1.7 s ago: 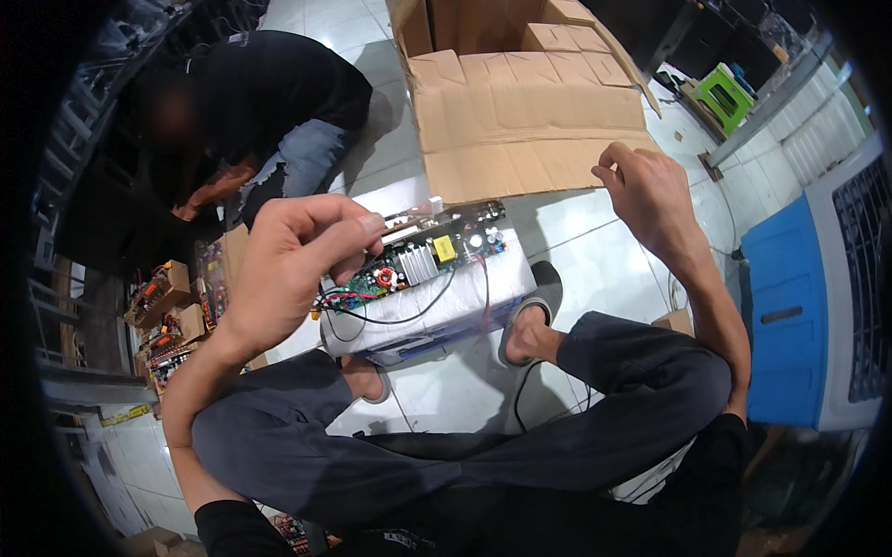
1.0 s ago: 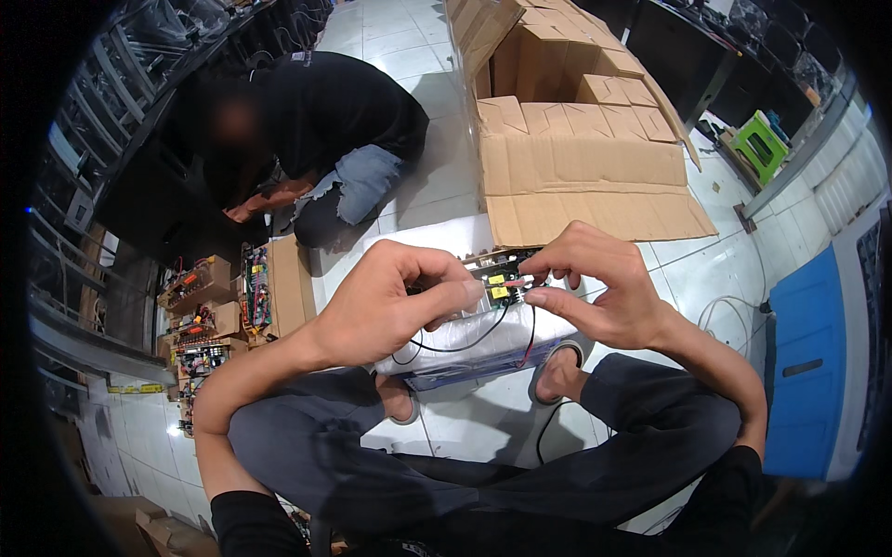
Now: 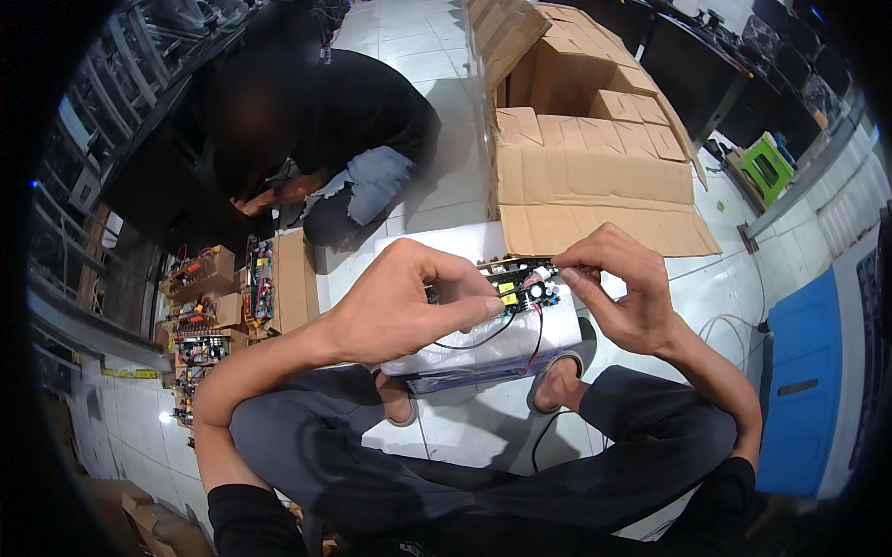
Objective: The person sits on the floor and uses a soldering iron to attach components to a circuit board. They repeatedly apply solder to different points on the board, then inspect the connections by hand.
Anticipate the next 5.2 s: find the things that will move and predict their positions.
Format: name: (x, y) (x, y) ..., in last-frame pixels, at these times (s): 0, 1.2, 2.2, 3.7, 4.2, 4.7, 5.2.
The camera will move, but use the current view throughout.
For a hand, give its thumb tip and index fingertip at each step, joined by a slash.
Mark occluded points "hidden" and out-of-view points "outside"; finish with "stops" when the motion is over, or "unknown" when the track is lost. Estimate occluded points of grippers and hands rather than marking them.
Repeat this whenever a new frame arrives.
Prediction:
left hand: (493, 310)/(489, 310) (467, 273)/(453, 262) (493, 260)/(500, 244) (474, 265)/(474, 259) (474, 265)/(471, 261) (486, 260)/(481, 251) (483, 261)/(479, 253)
right hand: (571, 279)/(562, 265) (597, 249)/(589, 245) (566, 236)/(563, 235) (556, 251)/(553, 247) (555, 254)/(552, 251) (559, 243)/(556, 240) (561, 236)/(559, 233)

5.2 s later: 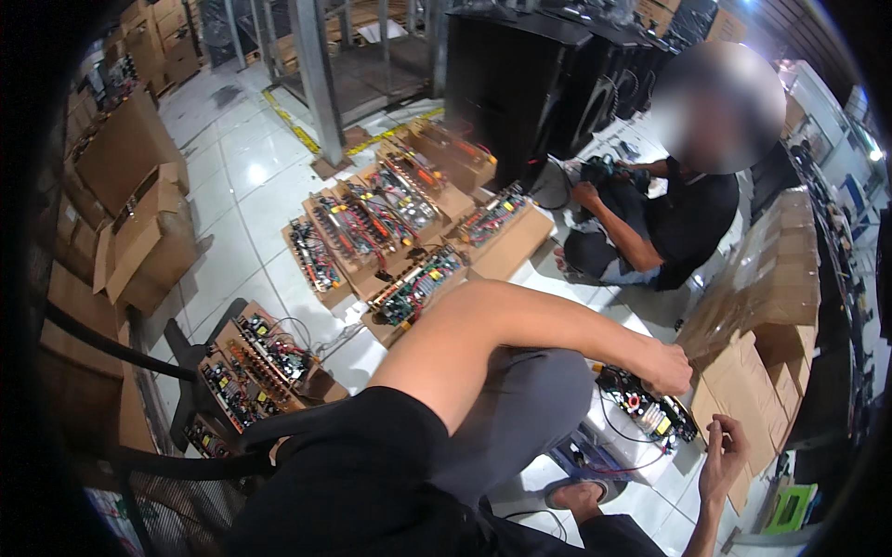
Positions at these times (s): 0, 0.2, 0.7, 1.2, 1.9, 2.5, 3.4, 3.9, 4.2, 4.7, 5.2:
right hand: (716, 426)/(714, 423) (713, 427)/(710, 425) (700, 429)/(702, 424) (697, 432)/(698, 426) (693, 434)/(694, 428) (690, 433)/(690, 427) (693, 435)/(692, 430) (693, 435)/(691, 430) (688, 434)/(686, 429) (694, 439)/(693, 434) (698, 434)/(696, 432)

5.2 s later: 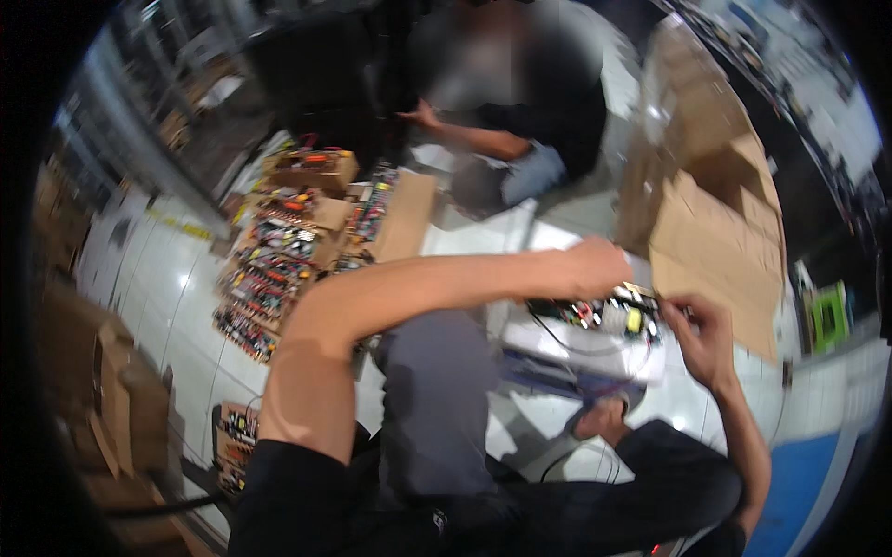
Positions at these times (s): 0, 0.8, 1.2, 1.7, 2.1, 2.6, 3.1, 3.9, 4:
short thin wire with white connectors: hidden (616, 246) (640, 282) (643, 288) (642, 287) (642, 288) (643, 289) (635, 298) (635, 298)
left hand: (600, 285)/(597, 281) (606, 246)/(605, 244) (634, 276)/(630, 273) (637, 287)/(633, 281) (638, 287)/(633, 281) (636, 294)/(634, 284) (634, 294)/(633, 284) (631, 308)/(632, 292) (631, 308)/(633, 292)
right hand: (666, 309)/(664, 306) (669, 305)/(664, 297) (647, 298)/(648, 287) (647, 297)/(646, 290) (647, 296)/(646, 289) (648, 296)/(647, 289) (647, 298)/(645, 291) (644, 304)/(644, 301) (644, 304)/(643, 302)

